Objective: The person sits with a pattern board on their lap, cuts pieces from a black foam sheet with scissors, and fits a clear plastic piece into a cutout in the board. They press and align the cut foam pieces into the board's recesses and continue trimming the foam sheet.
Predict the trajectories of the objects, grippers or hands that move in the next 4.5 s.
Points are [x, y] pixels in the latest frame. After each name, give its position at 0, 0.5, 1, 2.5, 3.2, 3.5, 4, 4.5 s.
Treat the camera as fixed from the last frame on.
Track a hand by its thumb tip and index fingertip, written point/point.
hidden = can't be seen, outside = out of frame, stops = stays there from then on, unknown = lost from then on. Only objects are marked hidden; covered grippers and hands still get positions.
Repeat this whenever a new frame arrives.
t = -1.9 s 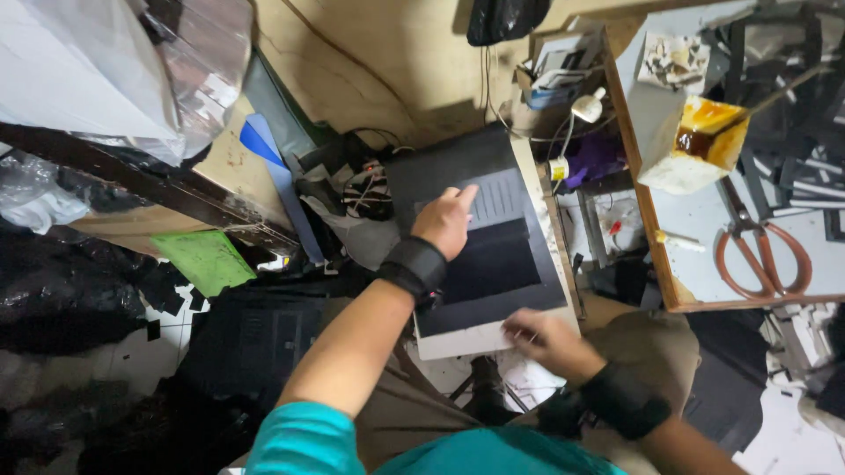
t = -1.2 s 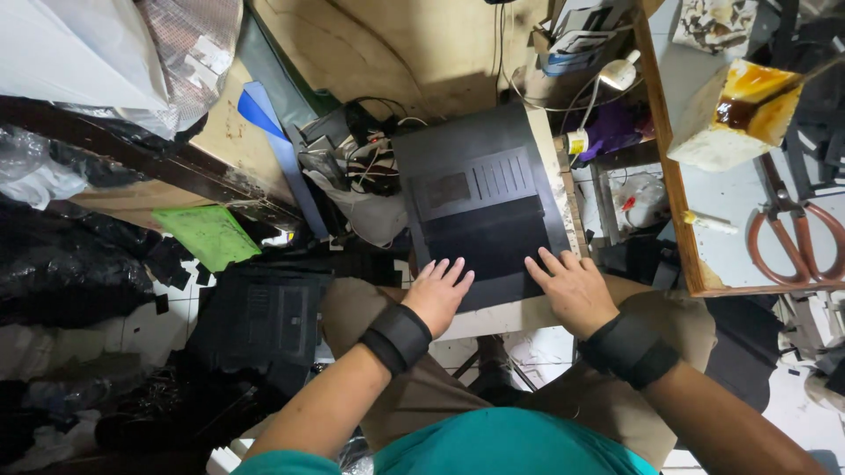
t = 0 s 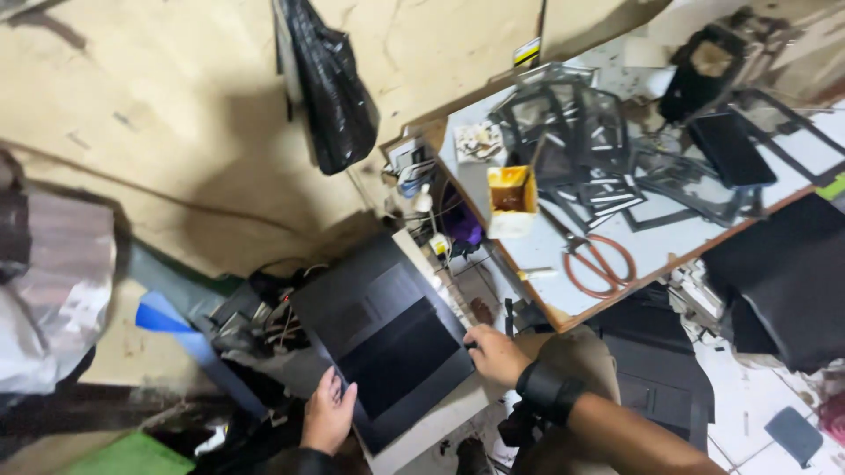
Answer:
clear plastic window with black border: hidden hidden hidden [624, 179] [410, 343] [389, 382] [397, 406] [397, 406]
left hand: [356, 388]/[334, 368] [342, 399]/[327, 376] [346, 402]/[329, 386] [434, 344]/[426, 321] [344, 393]/[347, 380] [369, 399]/[379, 391] [388, 401]/[392, 390] [388, 407]/[392, 393]
right hand: [473, 351]/[466, 343] [570, 250]/[557, 241] [615, 161]/[624, 168] [734, 172]/[716, 186] [480, 344]/[481, 300] [410, 394]/[398, 371] [399, 391]/[394, 396] [399, 391]/[391, 394]

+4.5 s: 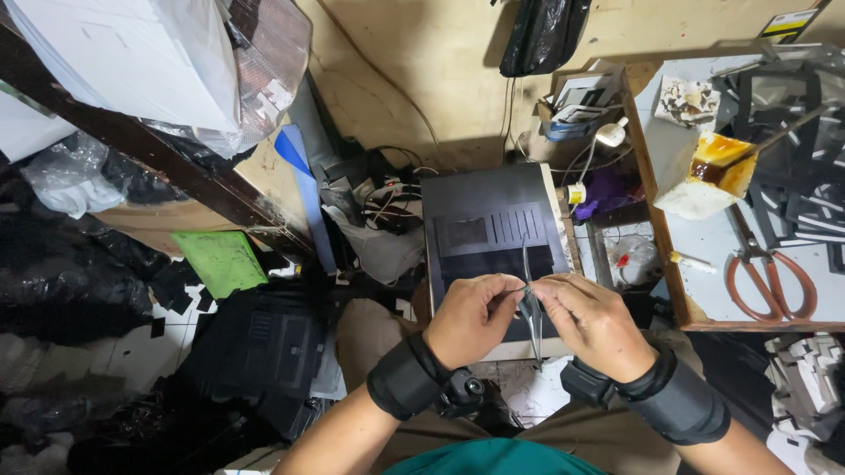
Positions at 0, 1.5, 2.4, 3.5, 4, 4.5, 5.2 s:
clear plastic window with black border: [531, 303] [538, 269] [517, 304] [452, 272] [519, 301] [524, 292] [512, 312]
left hand: [520, 300]/[526, 292] [472, 297]/[482, 294] [504, 304]/[513, 305] [443, 262]/[448, 256] [505, 286]/[503, 263] [487, 268]/[480, 265] [508, 285]/[510, 277]
right hand: [543, 292]/[532, 290] [605, 264]/[659, 225] [524, 302]/[516, 302] [559, 354]/[575, 382] [528, 290]/[530, 285] [549, 258]/[559, 249] [519, 276]/[515, 272]

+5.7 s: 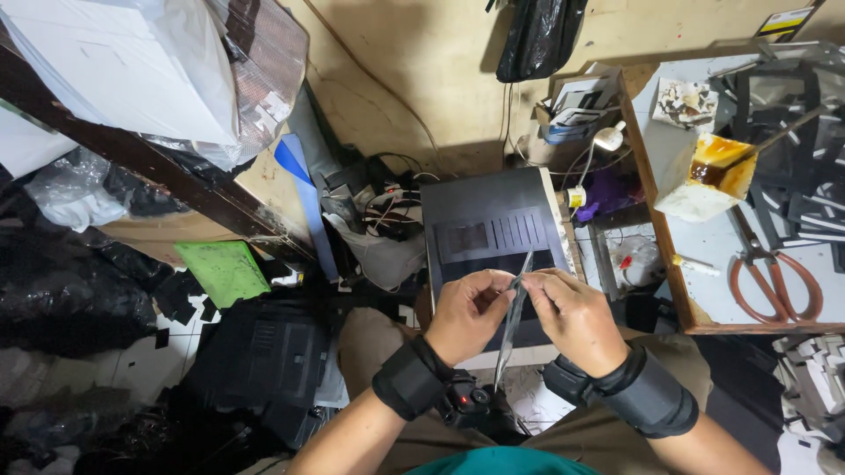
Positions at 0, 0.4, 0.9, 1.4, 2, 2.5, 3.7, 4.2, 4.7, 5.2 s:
clear plastic window with black border: [512, 317] [516, 316] [448, 242] [514, 275] [544, 333] [516, 316] [506, 308] stops
left hand: [512, 295]/[514, 289] [508, 295]/[511, 288] [426, 237]/[419, 228] [439, 261]/[435, 240] [469, 343]/[463, 347] [459, 312]/[453, 325] stops
right hand: [530, 283]/[522, 286] [541, 286]/[537, 284] [568, 362]/[598, 375] [594, 326]/[583, 316] [593, 333]/[598, 321] [580, 310]/[582, 298] [562, 303]/[565, 295] [564, 302]/[561, 296] [564, 304]/[556, 293] [573, 311]/[562, 296]

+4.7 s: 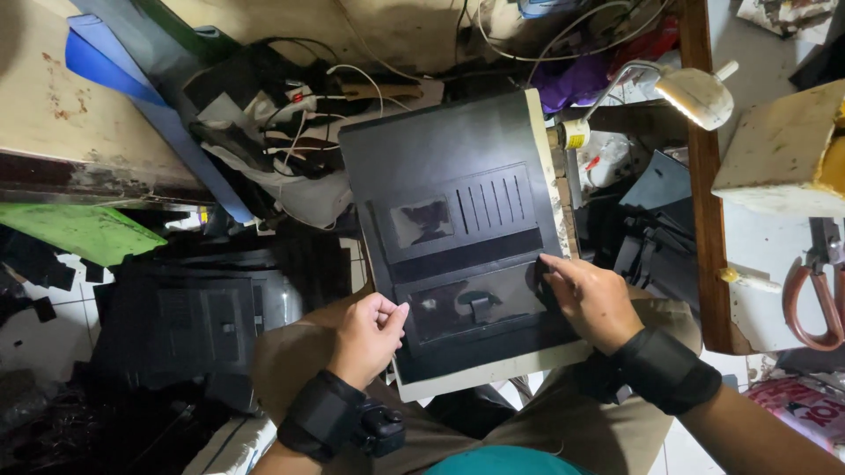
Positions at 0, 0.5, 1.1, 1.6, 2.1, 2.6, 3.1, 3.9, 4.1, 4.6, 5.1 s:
left hand: [405, 306]/[402, 318] [409, 304]/[399, 322] [406, 304]/[397, 322] [403, 309]/[398, 291] [409, 316]/[400, 290] [420, 314]/[411, 287] [426, 339]/[405, 284] [470, 355]/[473, 322] [447, 361]/[444, 323] [464, 347]/[475, 315] [506, 334]/[522, 298]
right hand: [549, 277]/[539, 260] [558, 278]/[545, 258] [555, 276]/[545, 259] [549, 293]/[534, 263] [553, 291]/[536, 257] [558, 300]/[547, 253] [561, 313]/[547, 254] [509, 351]/[488, 331] [534, 344]/[508, 319] [556, 332]/[529, 300] [556, 310]/[536, 279]

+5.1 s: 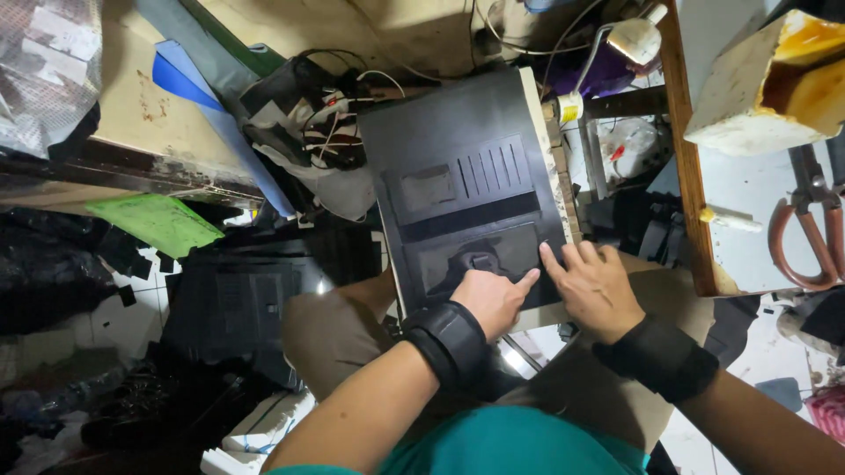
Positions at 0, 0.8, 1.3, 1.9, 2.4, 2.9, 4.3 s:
black panel with card slots: [461, 201] [461, 201] [461, 201] [461, 201] [461, 201] [461, 201] [64, 391]
left hand: [516, 304]/[532, 273] [430, 280]/[446, 246] [409, 270]/[427, 246] [410, 261]/[425, 244] [414, 270]/[424, 241] [470, 329]/[465, 274] outside
right hand: [562, 279]/[542, 250] [550, 264]/[514, 229] [456, 275]/[429, 259] [452, 299]/[432, 280] [489, 311]/[475, 297] [503, 313]/[505, 308] [510, 258]/[504, 227]

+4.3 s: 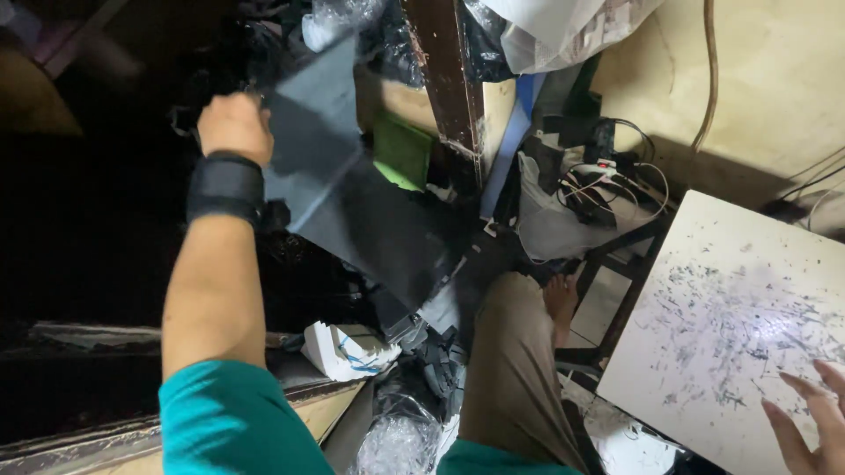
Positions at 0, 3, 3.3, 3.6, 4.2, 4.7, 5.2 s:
black panel with card slots: [346, 191] hidden hidden hidden hidden [453, 257] [453, 257]
black panel with card slots: hidden outside outside outside [679, 340] [620, 312] [651, 302]
left hand: [269, 119]/[258, 121] [745, 422]/[732, 414] outside outside [608, 263]/[595, 235] [561, 261]/[548, 239] [633, 236]/[602, 230]
right hand: [770, 404]/[785, 375] outside outside outside [698, 462]/[696, 432] [720, 413]/[739, 393] [720, 410]/[720, 400]

